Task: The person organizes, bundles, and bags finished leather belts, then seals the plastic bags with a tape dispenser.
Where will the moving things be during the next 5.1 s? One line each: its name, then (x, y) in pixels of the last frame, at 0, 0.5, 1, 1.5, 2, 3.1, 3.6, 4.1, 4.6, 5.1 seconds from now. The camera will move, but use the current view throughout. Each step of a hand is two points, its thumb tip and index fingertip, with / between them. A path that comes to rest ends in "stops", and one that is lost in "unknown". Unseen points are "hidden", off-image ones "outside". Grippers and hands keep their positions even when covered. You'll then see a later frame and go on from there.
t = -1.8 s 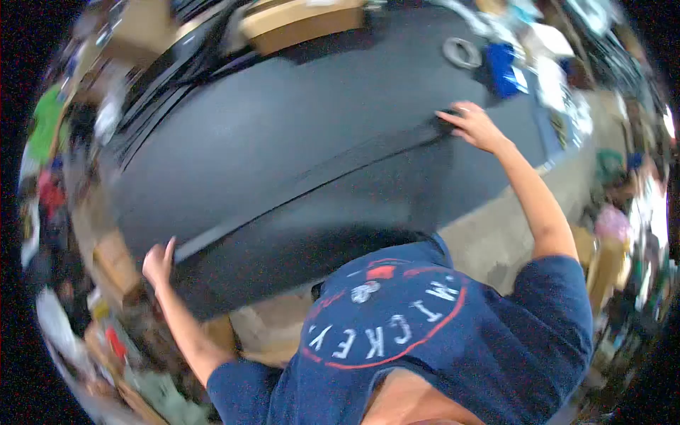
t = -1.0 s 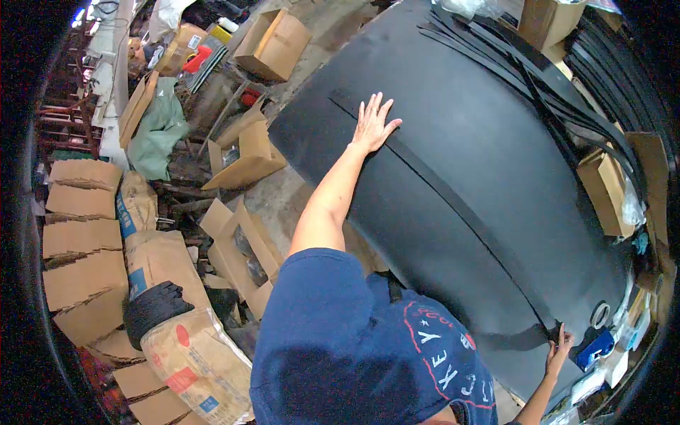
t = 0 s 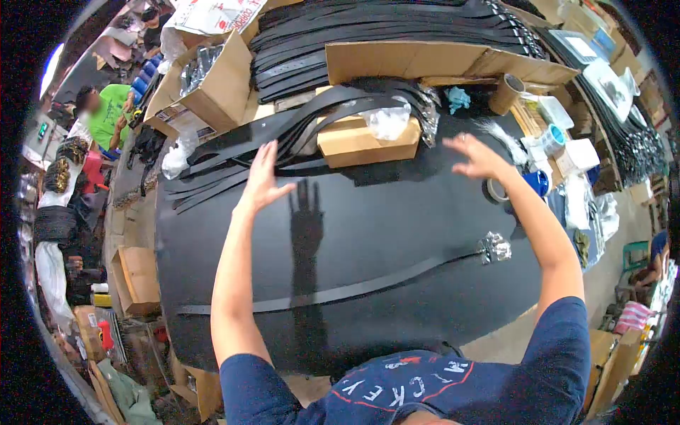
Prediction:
bundle of black leather belts: (303, 122) (318, 105) (315, 111) (315, 94) (381, 180) (361, 217) (349, 248) (323, 222) (298, 247) (336, 251)
small tan cardboard box: (368, 140) (368, 140) (368, 140) (368, 140) (344, 119) (368, 119) stops
clear plastic bag: (388, 120) (388, 120) (388, 120) (388, 120) (379, 107) (392, 131) (385, 188) (374, 254) (402, 264) (453, 281)
left hand: (291, 186)/(274, 141) (302, 132)/(296, 92) (307, 130)/(307, 98) (290, 111)/(294, 75) (316, 196)/(332, 157) (325, 230)/(342, 197) (330, 260)/(345, 229) (316, 221)/(311, 174) (292, 287)/(287, 218) (292, 293)/(354, 264)
right hand: (456, 174)/(445, 141) (416, 114)/(421, 73) (408, 112)/(411, 78) (426, 104)/(419, 81) (474, 182)/(463, 160) (456, 209)/(428, 191) (464, 230)/(423, 189) (501, 257)/(451, 163) (540, 188)/(495, 118) (665, 197)/(591, 64)

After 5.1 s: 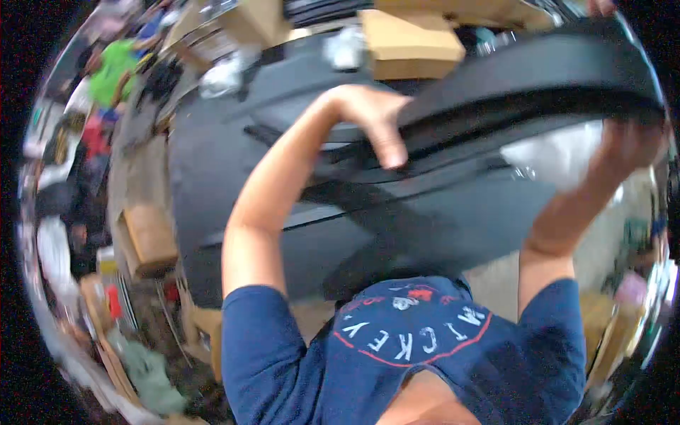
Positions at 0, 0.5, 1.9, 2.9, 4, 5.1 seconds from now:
bundle of black leather belts: (467, 106) (455, 156) (347, 152) stops
clear plastic bag: (552, 154) hidden (526, 187) (447, 160) (476, 153) (438, 173)
left hand: (392, 175)/(437, 156) (253, 264)/(282, 250) (360, 185)/(375, 133) (424, 147)/(438, 137) (373, 121)/(387, 116) (387, 198)/(390, 205)

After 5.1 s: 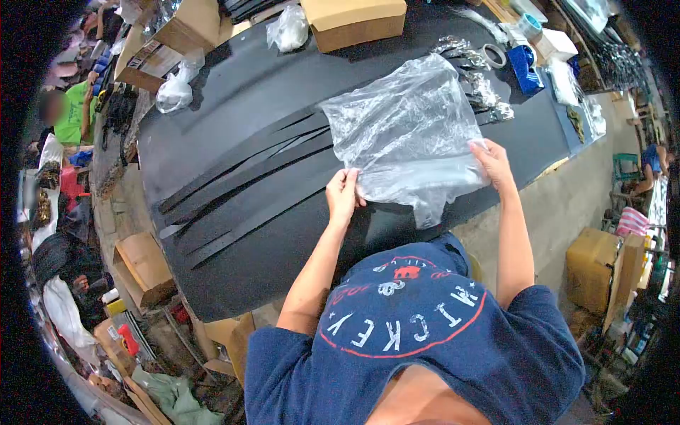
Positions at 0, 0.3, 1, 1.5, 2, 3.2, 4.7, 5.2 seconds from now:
clear plastic bag: (406, 133) (493, 128) (418, 145) (418, 153) (427, 163) (423, 179) (542, 156) (544, 163)
left hand: (355, 168)/(360, 175) (344, 157)/(347, 155) (330, 144)/(335, 137) (339, 151)/(306, 136) (331, 143)/(334, 142) (361, 121)/(352, 106) (531, 84)/(524, 74) (551, 170)/(557, 154)
right hand: (474, 143)/(472, 141) (535, 144)/(529, 125) (455, 239)/(449, 216) (471, 160)/(482, 151) (502, 183)/(508, 183) (529, 150)/(530, 140) (580, 188)/(578, 186) (576, 213)/(573, 213)

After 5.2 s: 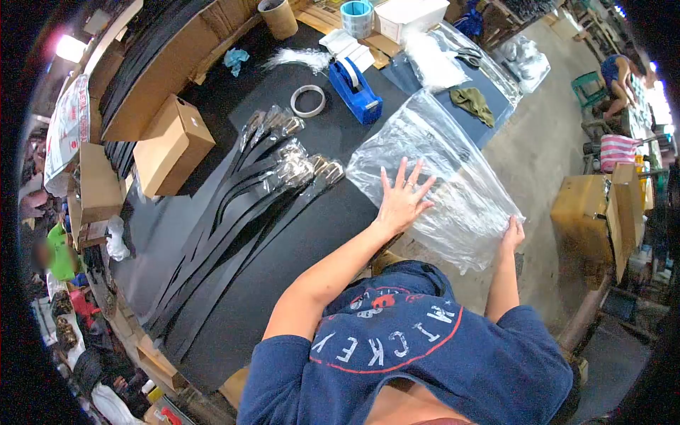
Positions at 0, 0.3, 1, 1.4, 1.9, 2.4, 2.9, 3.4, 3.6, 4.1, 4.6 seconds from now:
black leather belt with buckle: (242, 258) (242, 258) (242, 258) (242, 258) (242, 258) (242, 258) (234, 283) (228, 290) (224, 294) (219, 299) (219, 299)
clear plastic bag: (436, 183) (429, 178) (419, 171) (414, 167) (410, 159) stops
blue tape dispenser: (354, 90) (354, 90) (359, 85) (375, 99) stops
right hand: (514, 212)/(512, 212) (506, 187)/(530, 185) (366, 108)/(390, 99) (386, 124)/(408, 111) (368, 159)/(377, 134) (325, 195)/(312, 176) (324, 206)/(293, 201) (316, 208)/(290, 201) (307, 228)/(288, 218) (310, 245)/(307, 229) (311, 246)/(307, 230)

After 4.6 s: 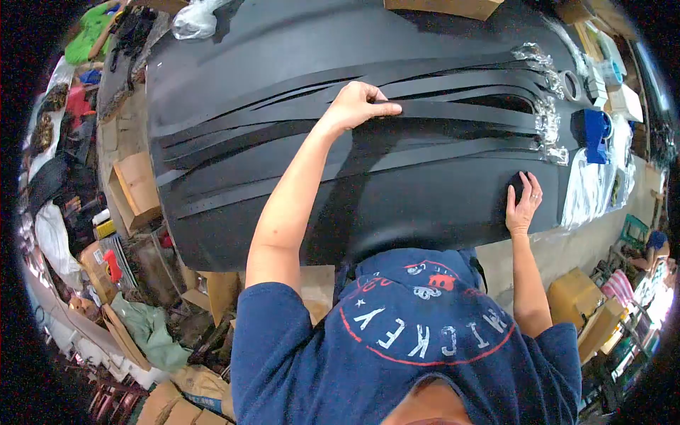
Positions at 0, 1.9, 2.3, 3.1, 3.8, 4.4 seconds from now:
black leather belt with buckle: (372, 108) (358, 123) stops
left hand: (398, 111)/(384, 112) (387, 109)/(388, 91) (390, 118)/(389, 95) (392, 121)/(381, 87) (392, 123)/(385, 102) (392, 126)/(392, 107)

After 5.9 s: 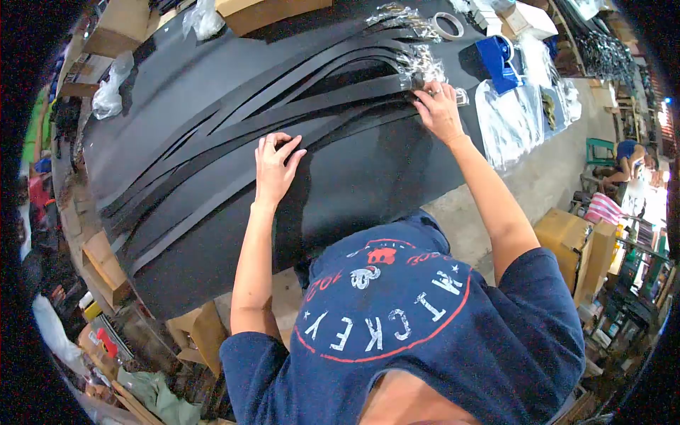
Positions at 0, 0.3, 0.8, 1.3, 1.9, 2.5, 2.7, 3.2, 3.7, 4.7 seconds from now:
black leather belt with buckle: (297, 152) (297, 152) (297, 152) (297, 152) (297, 152) (294, 156) (272, 174) (289, 156) (328, 174) (336, 153)
black leather belt with buckle: (303, 141) (320, 142) (342, 165) (365, 179) (360, 172) (304, 188) (281, 198) (300, 166) (339, 187) (358, 165)
black leather belt with buckle: (271, 120) (271, 120) (271, 120) (271, 120) (271, 120) (271, 120) (271, 120) (277, 118) (296, 141) (309, 144)
left hand: (303, 153)/(299, 137) (299, 153)/(298, 142) (290, 171)/(293, 160) (288, 174)/(289, 166) (345, 155)/(343, 143) (381, 136)/(382, 131) (377, 137)/(380, 128) (373, 109)/(378, 87) (388, 107)/(396, 88) (424, 130)/(426, 101)
right hand: (417, 104)/(416, 92) (424, 102)/(421, 94) (456, 126)/(454, 119) (470, 140)/(470, 130) (450, 138)/(448, 131) (443, 123)/(439, 116) (446, 135)/(437, 125) (438, 126)/(436, 104) (435, 152)/(432, 141) (433, 135)/(436, 118)

